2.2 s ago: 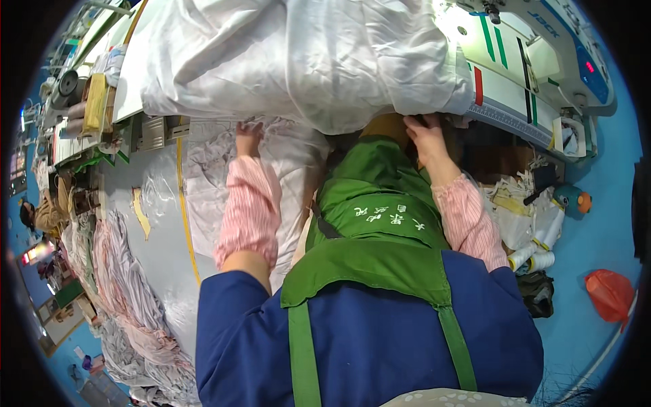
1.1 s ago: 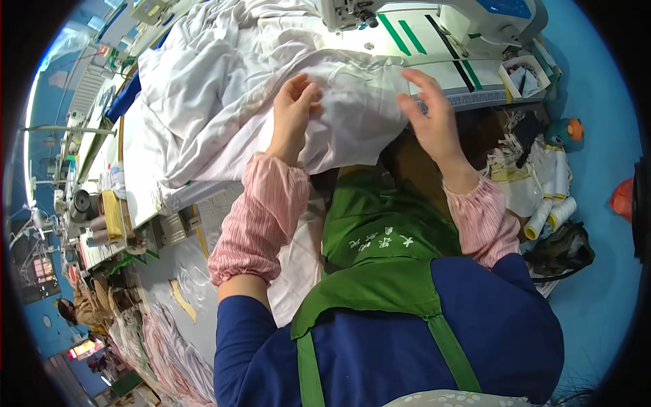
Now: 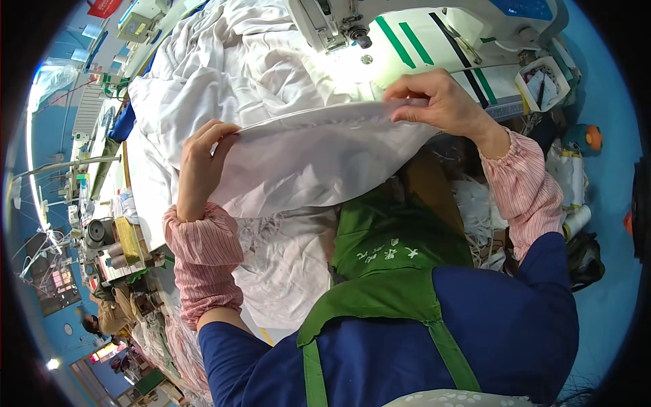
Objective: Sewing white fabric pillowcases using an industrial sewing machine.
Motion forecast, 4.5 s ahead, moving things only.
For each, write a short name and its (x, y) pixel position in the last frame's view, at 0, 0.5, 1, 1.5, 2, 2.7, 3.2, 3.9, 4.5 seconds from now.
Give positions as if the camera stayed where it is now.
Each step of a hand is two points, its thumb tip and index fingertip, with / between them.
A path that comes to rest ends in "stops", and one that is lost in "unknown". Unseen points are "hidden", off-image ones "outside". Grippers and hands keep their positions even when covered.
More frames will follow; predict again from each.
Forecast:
white fabric pillowcase: (305, 148) (307, 159) (314, 158) (334, 149) (343, 171) (213, 297) (221, 354) (266, 321) (228, 318)
left hand: (235, 136)/(235, 129) (219, 145)/(221, 140) (206, 153)/(209, 148) (352, 102)/(350, 79) (364, 128)/(357, 116) outside outside outside outside
right hand: (396, 118)/(392, 106) (417, 128)/(416, 117) (435, 117)/(435, 111) (404, 93)/(408, 89) (412, 107)/(412, 91) (371, 205)/(364, 184) (293, 243)/(273, 245) (383, 254)/(383, 256) (301, 164)/(299, 158)

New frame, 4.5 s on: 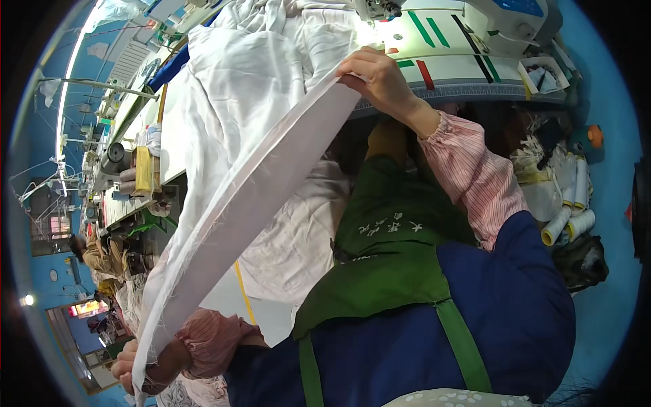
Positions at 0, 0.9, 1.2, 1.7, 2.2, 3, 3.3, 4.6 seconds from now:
white fabric pillowcase: (244, 163) (276, 116) (287, 117) (299, 110) (294, 67) (294, 74) (293, 71) (287, 84)
left hand: (121, 365)/(120, 363) (126, 327)/(125, 335) (131, 292)/(124, 301) (111, 242)/(106, 236) (381, 68)/(376, 51) (375, 62)/(370, 61) (370, 66)/(365, 64) (354, 83)/(357, 89)
right hand: (339, 80)/(339, 73) (349, 86)/(355, 84) (379, 115)/(374, 105) (389, 126)/(389, 120) unknown

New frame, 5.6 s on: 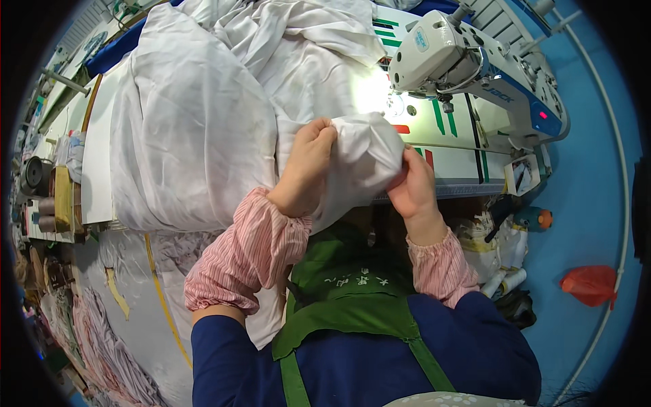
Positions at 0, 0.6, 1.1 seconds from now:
white fabric pillowcase: (259, 142) (285, 164) (290, 154)
left hand: (335, 128)/(344, 134) (122, 118)/(123, 120) (253, 158)/(257, 125)
right hand: (407, 145)/(390, 137) (472, 166)/(467, 166) (378, 175)/(398, 145)

